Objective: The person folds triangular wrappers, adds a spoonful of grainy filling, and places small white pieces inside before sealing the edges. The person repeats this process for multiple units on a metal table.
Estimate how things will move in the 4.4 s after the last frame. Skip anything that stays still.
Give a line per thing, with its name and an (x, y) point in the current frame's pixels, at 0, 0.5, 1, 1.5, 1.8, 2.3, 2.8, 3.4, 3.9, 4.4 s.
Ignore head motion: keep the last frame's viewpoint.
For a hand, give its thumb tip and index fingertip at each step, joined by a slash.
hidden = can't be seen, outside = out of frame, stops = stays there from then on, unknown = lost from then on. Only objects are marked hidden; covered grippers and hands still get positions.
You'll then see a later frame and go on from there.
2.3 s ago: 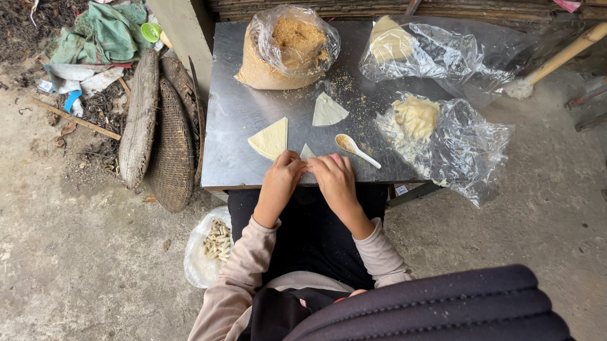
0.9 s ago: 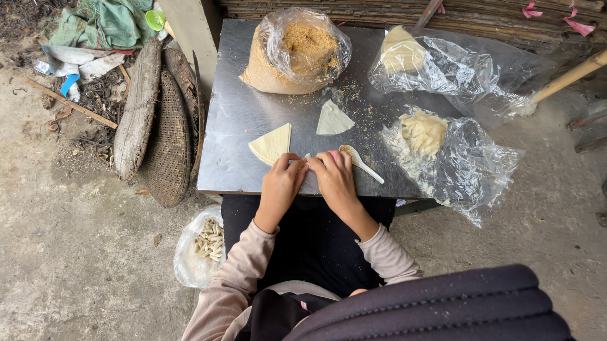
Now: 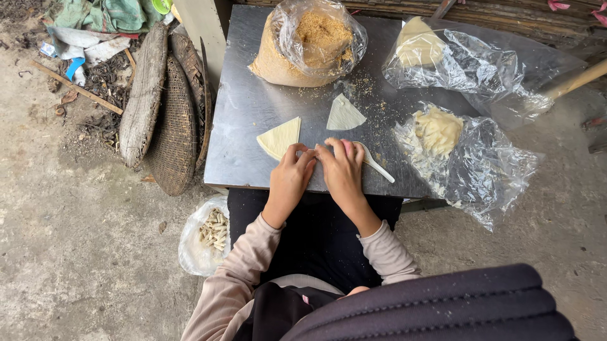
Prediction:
white plastic spoon: (373, 163) (369, 162) (362, 161) (364, 48) (357, 38) (346, 25) (354, 159) (373, 152) stops
thin triangular wrapper: (315, 152) (316, 146) (181, 219) hidden hidden hidden hidden hidden hidden hidden
thin triangular wrapper: (344, 115) (344, 115) (344, 115) (344, 115) (341, 109) (342, 127) (337, 158) stops
left hand: (314, 164)/(314, 154) (316, 148)/(318, 136) (187, 218)/(178, 215) (232, 196)/(229, 196) (330, 139)/(334, 127) (330, 138)/(329, 136) (324, 176)/(324, 172) (325, 176)/(328, 169) (328, 179)/(334, 167) (331, 178)/(332, 170)
right hand: (321, 159)/(317, 149) (371, 163)/(381, 149) (376, 169)/(378, 167) (388, 51)/(385, 48) (313, 20)/(307, 21) (374, 23)/(364, 24) (375, 159)/(370, 157) (388, 156)/(388, 151) (352, 181)/(352, 168) (341, 180)/(340, 159)

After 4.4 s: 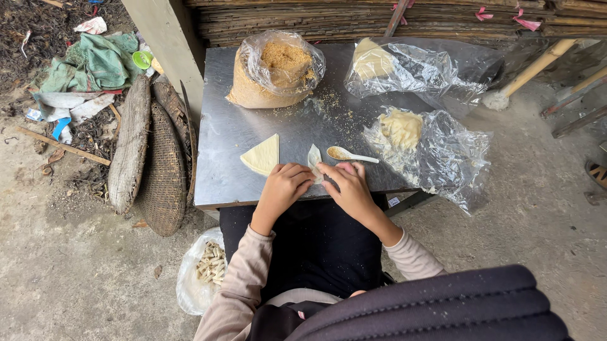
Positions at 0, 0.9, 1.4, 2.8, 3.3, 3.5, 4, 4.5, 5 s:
white plastic spoon: (351, 155) (351, 155) (351, 155) (351, 155) (351, 155) (351, 155) (351, 155) (344, 152) (364, 149)
thin triangular wrapper: (316, 165) (309, 169) (307, 169) (303, 162) (302, 162) (301, 161) (300, 160) (304, 149) (236, 205)
left hand: (312, 182)/(312, 175) (305, 179)/(305, 173) (306, 178)/(304, 175) (300, 169)/(297, 166) (300, 167)/(298, 162) (300, 169)/(299, 160) (300, 171)/(299, 159) (298, 157)/(300, 145) (235, 211)/(232, 200)
right hand: (322, 185)/(318, 165) (311, 175)/(313, 172) (311, 175)/(311, 173) (306, 171)/(304, 165) (306, 167)/(303, 157) (307, 165)/(304, 158) (305, 161)/(303, 151) (348, 148)/(352, 134) (368, 159)/(374, 151)

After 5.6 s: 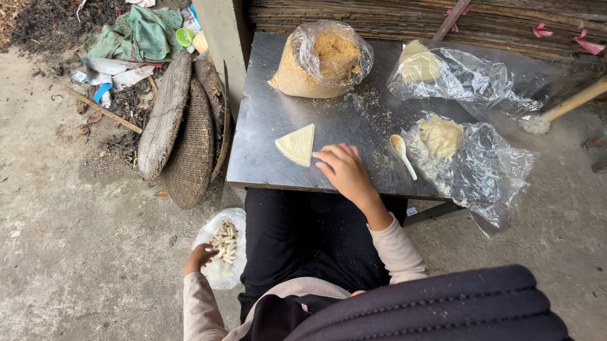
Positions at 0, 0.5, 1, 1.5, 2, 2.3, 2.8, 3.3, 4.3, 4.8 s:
thin triangular wrapper: hidden (321, 124) (337, 148) (376, 104) (339, 125) (341, 119) stops
thin triangular wrapper: hidden hidden hidden (281, 152) (296, 157) (304, 156) (334, 112) (343, 125) (341, 131) (341, 131)
left hand: (230, 242)/(221, 236) (267, 199)/(269, 190) (337, 154)/(333, 147) (273, 143)/(274, 136) (296, 151)/(297, 142) (310, 150)/(304, 148) (327, 122)/(327, 114) (327, 137)/(331, 133) (283, 149)/(278, 143) (281, 144)/(279, 135)
right hand: (317, 165)/(315, 156) (336, 122)/(334, 121) (343, 149)/(338, 148) (383, 100)/(380, 98) (354, 139)/(355, 134) (350, 144)/(351, 127) (346, 118)/(346, 112) (362, 139)/(358, 130) (313, 160)/(309, 149) (314, 163)/(310, 151)

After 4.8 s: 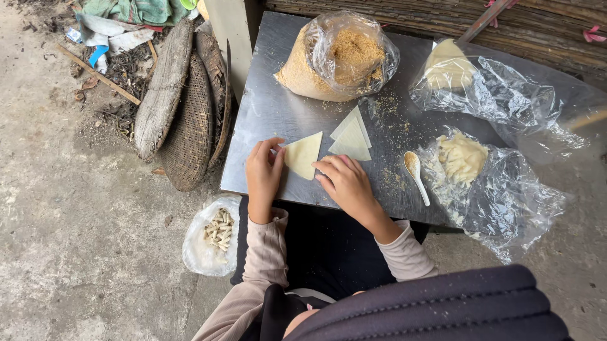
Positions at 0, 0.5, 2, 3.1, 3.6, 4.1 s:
stack of triangular wrappers: (303, 155) (311, 142) (310, 150) stops
thin triangular wrapper: hidden hidden (308, 157) (327, 164) (374, 139) (346, 157)
thin triangular wrapper: hidden hidden hidden hidden (280, 155) (292, 161)
left hand: (283, 151)/(281, 141) (313, 156)/(313, 146) (303, 155)/(292, 149) (313, 163)/(315, 155) (267, 150)/(273, 142) (289, 156)/(290, 150)
right hand: (318, 178)/(315, 164) (313, 174)/(316, 158) (322, 169)/(318, 168) (341, 169)/(334, 164) (391, 138)/(388, 133) (361, 169)/(361, 164)

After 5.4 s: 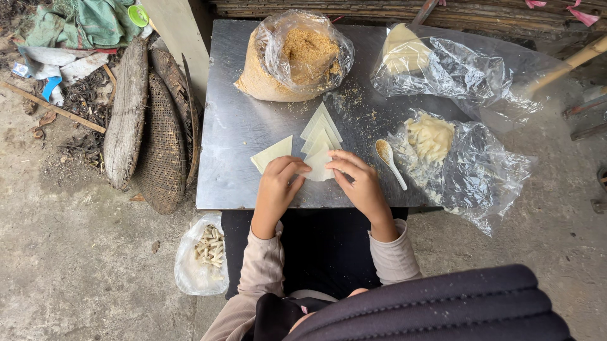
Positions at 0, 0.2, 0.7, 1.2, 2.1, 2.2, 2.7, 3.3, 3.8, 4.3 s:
stack of triangular wrappers: (272, 154) (272, 154) (272, 154) (272, 154) (276, 158) (279, 158) (302, 178) (301, 178) (251, 165) (246, 167)
thin triangular wrapper: hidden hidden hidden hidden hidden hidden hidden hidden (319, 176) (330, 187)
left hand: (304, 177)/(307, 169) (312, 181)/(312, 175) (317, 190)/(314, 183) (321, 182)/(317, 168) (279, 171)/(276, 170) (281, 170)/(277, 169) (312, 182)/(310, 181) (310, 180)/(308, 178) (239, 160)/(231, 161) (321, 213)/(327, 197)
right hand: (333, 173)/(330, 166) (335, 174)/(332, 166) (351, 174)/(341, 166) (335, 193)/(329, 185) (343, 180)/(341, 172) (338, 183)/(336, 175) (312, 192)/(316, 179) (317, 184)/(317, 180) (339, 178)/(339, 174) (345, 203)/(346, 199)

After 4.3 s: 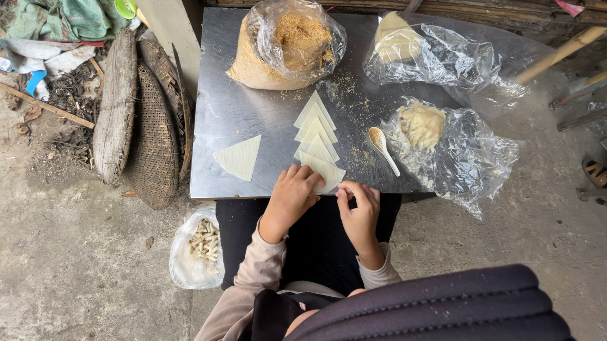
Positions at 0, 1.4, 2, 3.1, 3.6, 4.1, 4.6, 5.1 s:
left hand: (316, 199)/(321, 183) (310, 173)/(313, 165) (299, 158)/(302, 151) (325, 184)/(297, 146) (326, 188)/(297, 145) (311, 149)/(297, 124) (305, 142)/(300, 120) (307, 142)/(299, 119)
right hand: (339, 189)/(340, 185) (431, 158)/(433, 133) (440, 156)/(429, 145) (332, 169)/(309, 152) (336, 144)/(307, 129) (338, 117)/(304, 111) (346, 99)/(305, 89) (349, 89)/(321, 77)

